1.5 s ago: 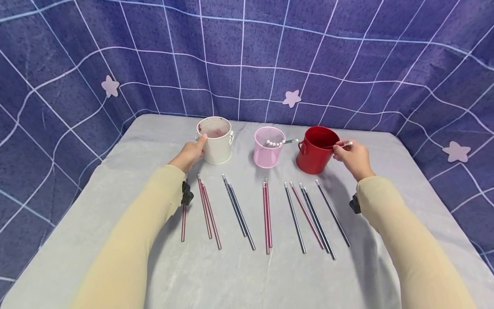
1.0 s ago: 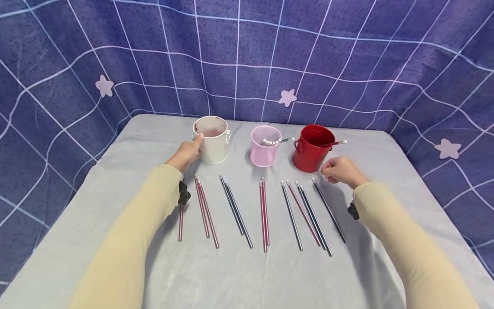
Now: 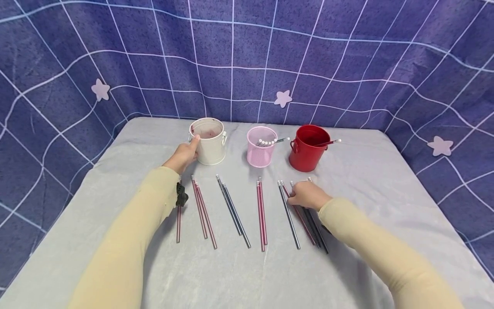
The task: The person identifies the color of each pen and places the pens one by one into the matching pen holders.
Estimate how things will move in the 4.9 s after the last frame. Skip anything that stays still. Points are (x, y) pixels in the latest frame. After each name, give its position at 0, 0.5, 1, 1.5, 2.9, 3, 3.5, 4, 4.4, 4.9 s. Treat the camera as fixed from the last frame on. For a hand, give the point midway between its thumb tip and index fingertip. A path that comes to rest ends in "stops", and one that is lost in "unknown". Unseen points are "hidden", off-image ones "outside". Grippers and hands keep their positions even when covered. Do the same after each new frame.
red pencil with white eraser: (301, 215) (296, 216) (297, 209) (306, 192) (353, 106) (355, 105) (360, 114) (343, 132) (339, 137) (333, 141)
right hand: (289, 202) (285, 202) (286, 195) (296, 179) (351, 103) (355, 102) (359, 113) (343, 129) (335, 136) (327, 142)

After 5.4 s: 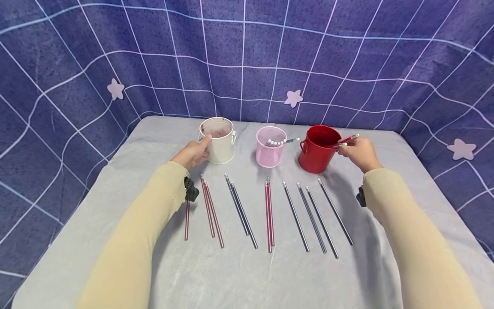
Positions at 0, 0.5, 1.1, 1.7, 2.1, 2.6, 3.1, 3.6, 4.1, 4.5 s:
red pencil with white eraser: (271, 212) (271, 212) (271, 212) (271, 212) (269, 212) (270, 212) (280, 193) (293, 175) (294, 144) (341, 95)
right hand: (336, 148) (338, 153) (293, 186) (264, 207) (260, 209) (263, 208) (274, 189) (282, 174) (286, 143) (329, 98)

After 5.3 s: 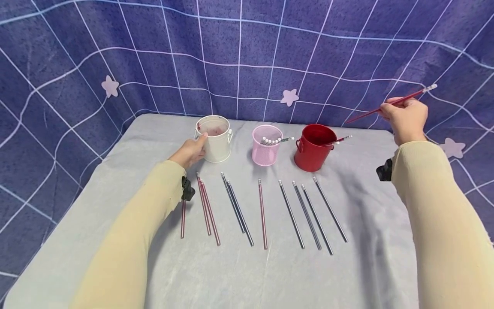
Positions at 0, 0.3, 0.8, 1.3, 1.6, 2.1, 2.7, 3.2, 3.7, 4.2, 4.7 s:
red pencil with white eraser: (388, 105) (370, 115) (351, 129) (346, 136) (342, 139) (328, 142) stops
right hand: (377, 104) (361, 115) (340, 130) (334, 136) (332, 141) (321, 146) (323, 147) (307, 178) (266, 198) (256, 203) (255, 203)

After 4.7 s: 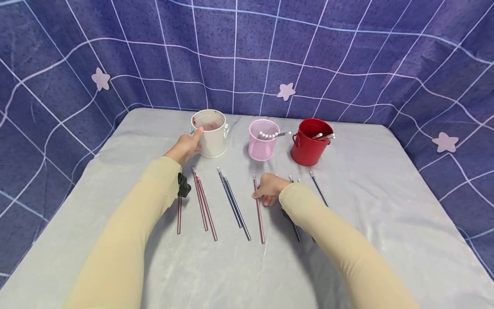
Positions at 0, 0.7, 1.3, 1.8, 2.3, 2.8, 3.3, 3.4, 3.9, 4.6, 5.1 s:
red pencil with white eraser: (259, 209) (259, 209) (263, 198) (269, 177) (275, 170) (278, 147) (280, 130) (283, 126) (306, 117) (346, 102) (366, 109)
right hand: (252, 198) (252, 199) (257, 188) (261, 167) (266, 157) (272, 143) (278, 129) (281, 125) (303, 113) (344, 99) (363, 107)

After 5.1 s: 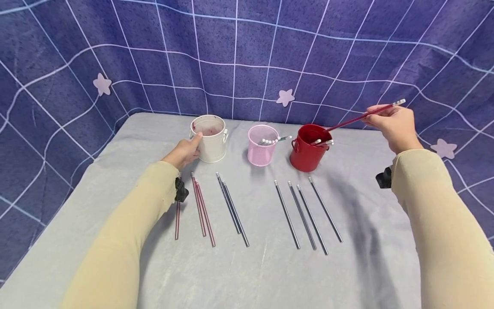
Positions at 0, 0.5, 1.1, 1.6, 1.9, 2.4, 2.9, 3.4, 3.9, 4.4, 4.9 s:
red pencil with white eraser: (364, 116) (349, 131) (337, 138) (334, 140) stops
right hand: (361, 114) (347, 128) (331, 139) (326, 141) (326, 141) (323, 154) (303, 172) (319, 155) (315, 154) stops

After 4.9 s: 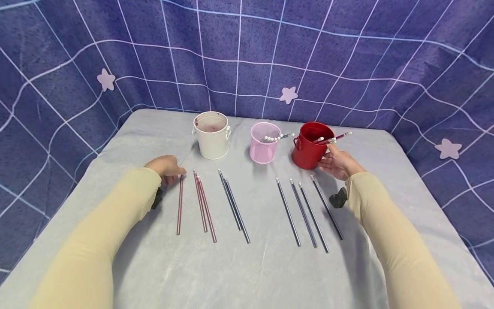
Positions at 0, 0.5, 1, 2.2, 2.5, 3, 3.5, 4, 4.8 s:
red pencil with white eraser: (180, 203) (180, 203) (176, 196) (203, 110) (219, 101) (254, 104) (285, 114) (296, 123) (306, 134)
left hand: (176, 176) (174, 182) (176, 176) (185, 98) (201, 92) (240, 97) (273, 107) (286, 119) (297, 129)

